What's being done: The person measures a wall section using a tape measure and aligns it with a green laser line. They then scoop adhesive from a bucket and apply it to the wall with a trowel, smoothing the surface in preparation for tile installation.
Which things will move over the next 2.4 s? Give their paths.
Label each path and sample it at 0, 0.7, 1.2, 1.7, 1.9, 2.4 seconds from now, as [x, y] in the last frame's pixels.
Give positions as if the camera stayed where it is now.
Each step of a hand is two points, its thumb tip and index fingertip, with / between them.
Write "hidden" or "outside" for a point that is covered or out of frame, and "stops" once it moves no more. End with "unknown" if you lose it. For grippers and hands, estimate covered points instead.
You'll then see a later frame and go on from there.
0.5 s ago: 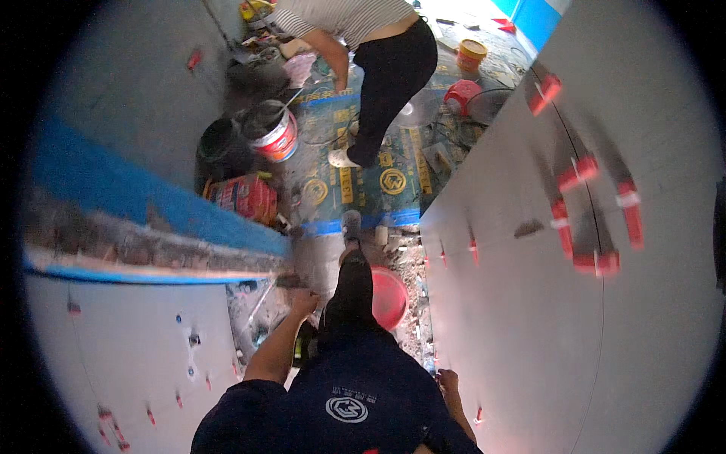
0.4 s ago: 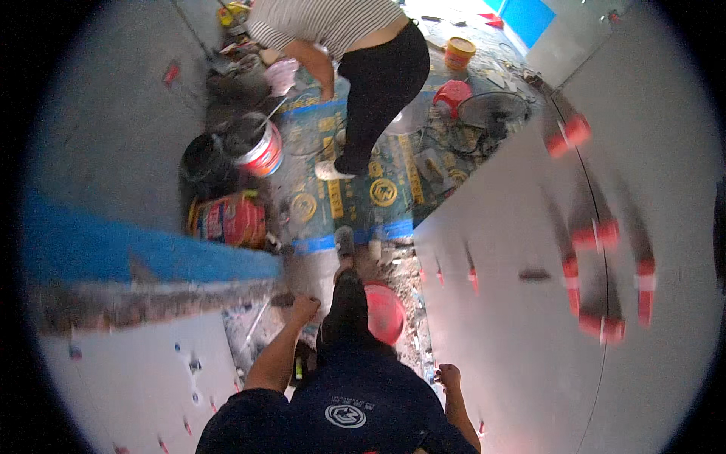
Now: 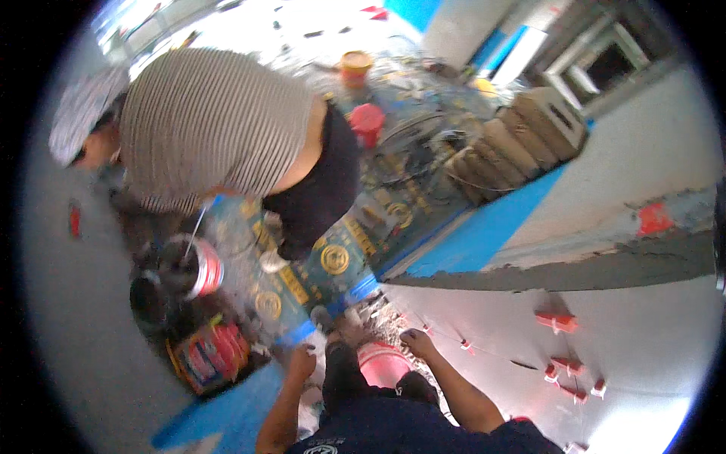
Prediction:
left hand: [313, 355]/[312, 347] [298, 276]/[295, 270] [319, 206]/[312, 203] [297, 214]/[294, 218] [292, 221]/[290, 225] [257, 201]/[260, 201]
right hand: [401, 335]/[401, 337] [381, 255]/[381, 254] [425, 206]/[423, 211] [427, 233]/[428, 236] [424, 214]/[425, 217] [390, 136]/[390, 140]

